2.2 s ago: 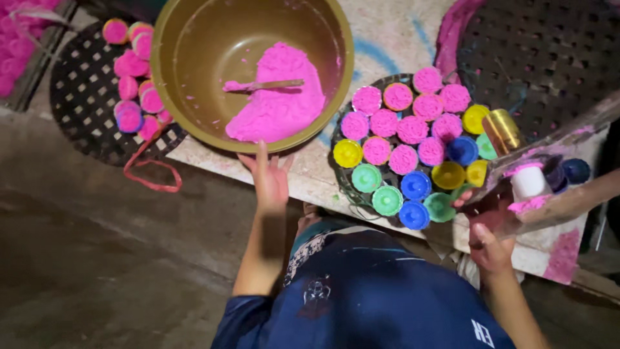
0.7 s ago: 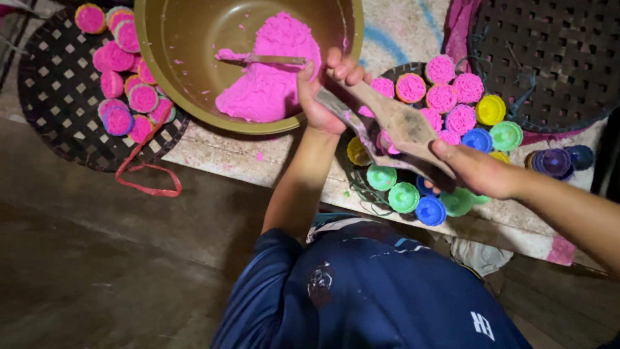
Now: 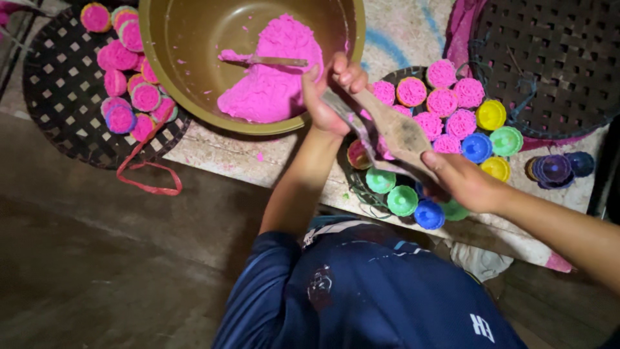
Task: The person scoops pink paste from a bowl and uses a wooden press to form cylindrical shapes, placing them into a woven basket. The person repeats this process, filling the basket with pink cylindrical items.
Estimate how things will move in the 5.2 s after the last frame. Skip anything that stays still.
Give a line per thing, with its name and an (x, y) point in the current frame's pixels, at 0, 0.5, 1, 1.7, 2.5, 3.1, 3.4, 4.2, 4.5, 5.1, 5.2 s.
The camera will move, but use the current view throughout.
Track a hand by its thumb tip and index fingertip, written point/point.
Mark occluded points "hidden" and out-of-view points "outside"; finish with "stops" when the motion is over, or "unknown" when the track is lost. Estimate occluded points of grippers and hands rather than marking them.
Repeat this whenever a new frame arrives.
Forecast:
wooden press with brass tube and white plunger: (393, 134) (395, 131) (405, 121) (434, 116) (415, 158) (416, 153) (411, 156) (424, 149) (434, 137) (464, 169) (442, 174)
left hand: (313, 63)/(334, 72) (319, 52)/(341, 63) (328, 30)/(355, 46) (347, 167)/(358, 136) (338, 95)/(355, 114) (341, 91)/(359, 111) (339, 91)/(354, 108) (357, 91)/(384, 100) (378, 146)/(383, 135) (400, 213)/(409, 169) (422, 231)/(432, 196)
right hand: (428, 154)/(422, 180) (427, 148)/(423, 179) (437, 143)/(437, 163) (462, 147)/(442, 165) (450, 168)/(456, 192) (451, 167)/(456, 186) (443, 168)/(449, 188) (464, 164)/(463, 180) (472, 161)/(472, 180) (497, 196)/(448, 228) (465, 200)/(431, 244)

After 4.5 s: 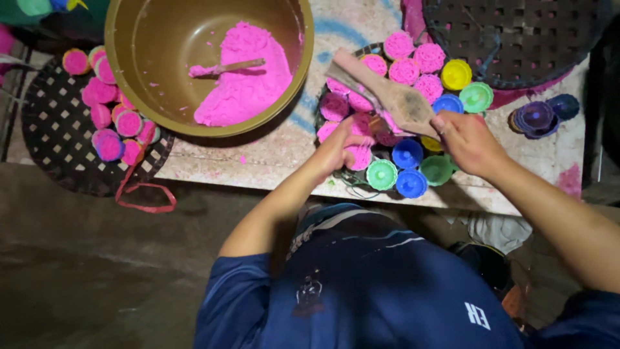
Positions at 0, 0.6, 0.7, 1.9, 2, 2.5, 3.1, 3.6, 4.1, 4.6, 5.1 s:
wooden press with brass tube and white plunger: (399, 105) (430, 128) (408, 137) (348, 140) (356, 142) (407, 157) (401, 162) (287, 122) (206, 101) (240, 101) (244, 95)
left hand: (348, 125)/(354, 115) (366, 180)/(361, 133) (386, 192)/(383, 152) (322, 204)/(336, 193) (332, 207)/(348, 199) (391, 212)/(405, 196) (379, 216)/(395, 207) (250, 176)/(259, 166) (168, 148)/(158, 129) (160, 148)/(123, 137) (108, 162)/(110, 124)
right hand: (439, 120)/(445, 140) (467, 148)/(426, 189) (437, 158)/(411, 207) (376, 161)/(349, 208) (380, 165)/(356, 211) (424, 181)/(396, 221) (417, 184)/(388, 224) (326, 142)/(293, 184) (261, 127)/(222, 167) (272, 125)/(230, 160) (263, 114)/(247, 141)

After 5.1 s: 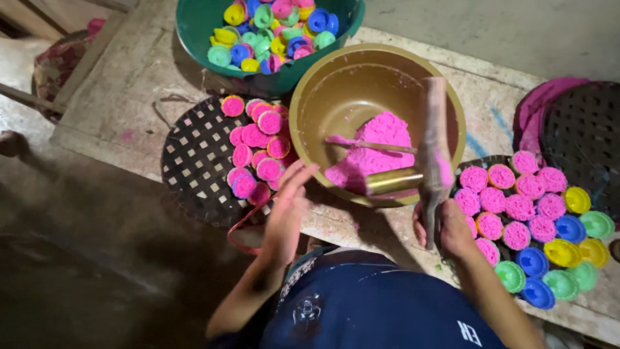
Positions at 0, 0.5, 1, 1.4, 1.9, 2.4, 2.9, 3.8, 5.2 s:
wooden press with brass tube and white plunger: (431, 174) (380, 256) (367, 186) (387, 175) (389, 178) (312, 115) (312, 120) (330, 106) (348, 126)
flat paste spatula: (373, 145) (373, 145) (373, 145) (373, 145) (373, 145) (373, 145) (369, 104) (401, 176) (394, 115)
left hand: (308, 204)/(312, 173) (382, 269)/(399, 251) (307, 192)/(326, 193) (367, 210)/(369, 204) (367, 215)/(378, 206) (326, 150)/(331, 131) (333, 126)/(332, 105) (348, 115)/(329, 82) (346, 136)/(343, 98)
right hand: (455, 195)/(415, 212) (429, 281)/(424, 236) (488, 204)/(495, 189) (467, 172)/(473, 159) (465, 187)/(440, 200) (413, 136)/(402, 121) (386, 130)/(384, 127) (428, 189)/(419, 180) (468, 135)/(453, 122)

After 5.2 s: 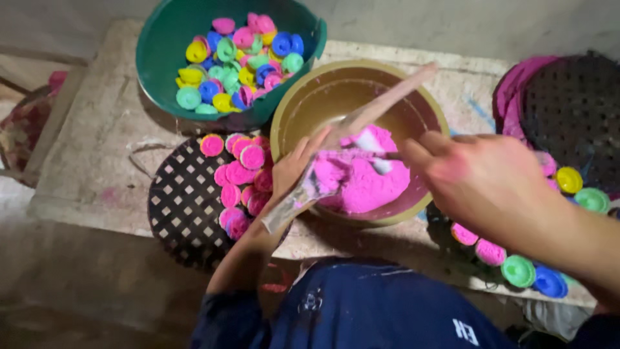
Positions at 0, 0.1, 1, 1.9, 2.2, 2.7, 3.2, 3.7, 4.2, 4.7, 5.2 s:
wooden press with brass tube and white plunger: (329, 157) (329, 154) (343, 160) (317, 119) (306, 99) (505, 246) outside outside outside outside outside
flat paste spatula: (368, 155) (375, 160) (356, 177) (345, 168) (366, 188) (381, 192) (396, 196) stops
left hand: (329, 168)/(320, 130) (334, 169)/(330, 130) (351, 164)/(354, 135) (325, 131)/(309, 96) (316, 135)/(314, 123) (460, 268)/(468, 239) (588, 294)/(591, 268) (599, 222)/outside (564, 204)/(580, 212) (552, 195)/(567, 204) (560, 188)/(573, 199)
right hand: (446, 167)/(429, 153) (435, 170)/(406, 150) (390, 191)/(379, 176) (363, 187)/(357, 163) (387, 203)/(385, 176) outside outside outside outside outside outside

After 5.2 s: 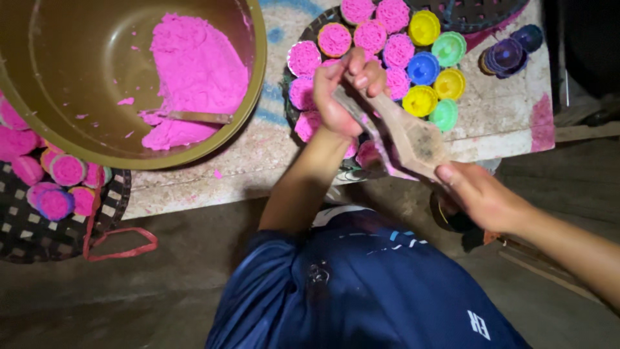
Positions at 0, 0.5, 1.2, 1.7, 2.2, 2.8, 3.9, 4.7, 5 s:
wooden press with brass tube and white plunger: (407, 141) (419, 125) (464, 104) (437, 103) (425, 100) (425, 100) (452, 86) (466, 148) (459, 153)
left hand: (337, 62)/(352, 72) (350, 46)/(365, 56) (369, 160)/(378, 118) (372, 23)/(388, 42) (364, 24)/(371, 45) (371, 20)/(373, 40) (390, 79)/(396, 88) (471, 206)/(504, 169) (475, 234)/(511, 206)
right hand: (441, 165)/(433, 185) (452, 157)/(453, 179) (506, 149)/(465, 161) (479, 119)/(471, 160) (460, 120)/(459, 144) (460, 116)/(458, 140) (489, 115)/(480, 137) (468, 168)/(441, 215) (443, 180)/(432, 226)

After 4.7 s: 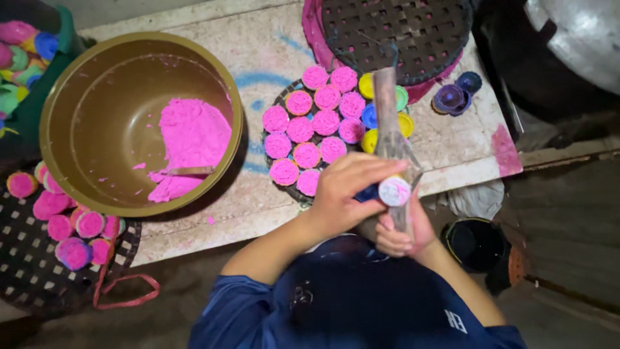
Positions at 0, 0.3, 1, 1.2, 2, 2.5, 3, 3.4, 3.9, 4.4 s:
wooden press with brass tube and white plunger: (394, 160) (382, 162) (331, 160) (246, 212) (55, 190) (122, 178) (65, 164) (74, 189) (45, 197) (5, 168)
flat paste spatula: (185, 172) (185, 172) (185, 172) (185, 172) (185, 172) (185, 172) (185, 172) (192, 166) (200, 158) (209, 150)
left hand: (391, 203)/(401, 166) (388, 223)/(397, 190) (276, 225)/(271, 184) (243, 239)/(254, 213) (9, 231)/(48, 211) (113, 219)/(124, 206) (73, 192)/(59, 161) (59, 187)/(40, 155) (32, 203)/(15, 164) (6, 175)/outside
right hand: (419, 183)/(396, 227) (393, 194)/(388, 237) (359, 184)/(335, 230) (274, 244)/(286, 210) (148, 184)/(148, 164) (98, 157)/(64, 141) (153, 172)/(121, 181) (209, 146)/(213, 123) (182, 157)/(174, 137) (172, 154)/(164, 144)

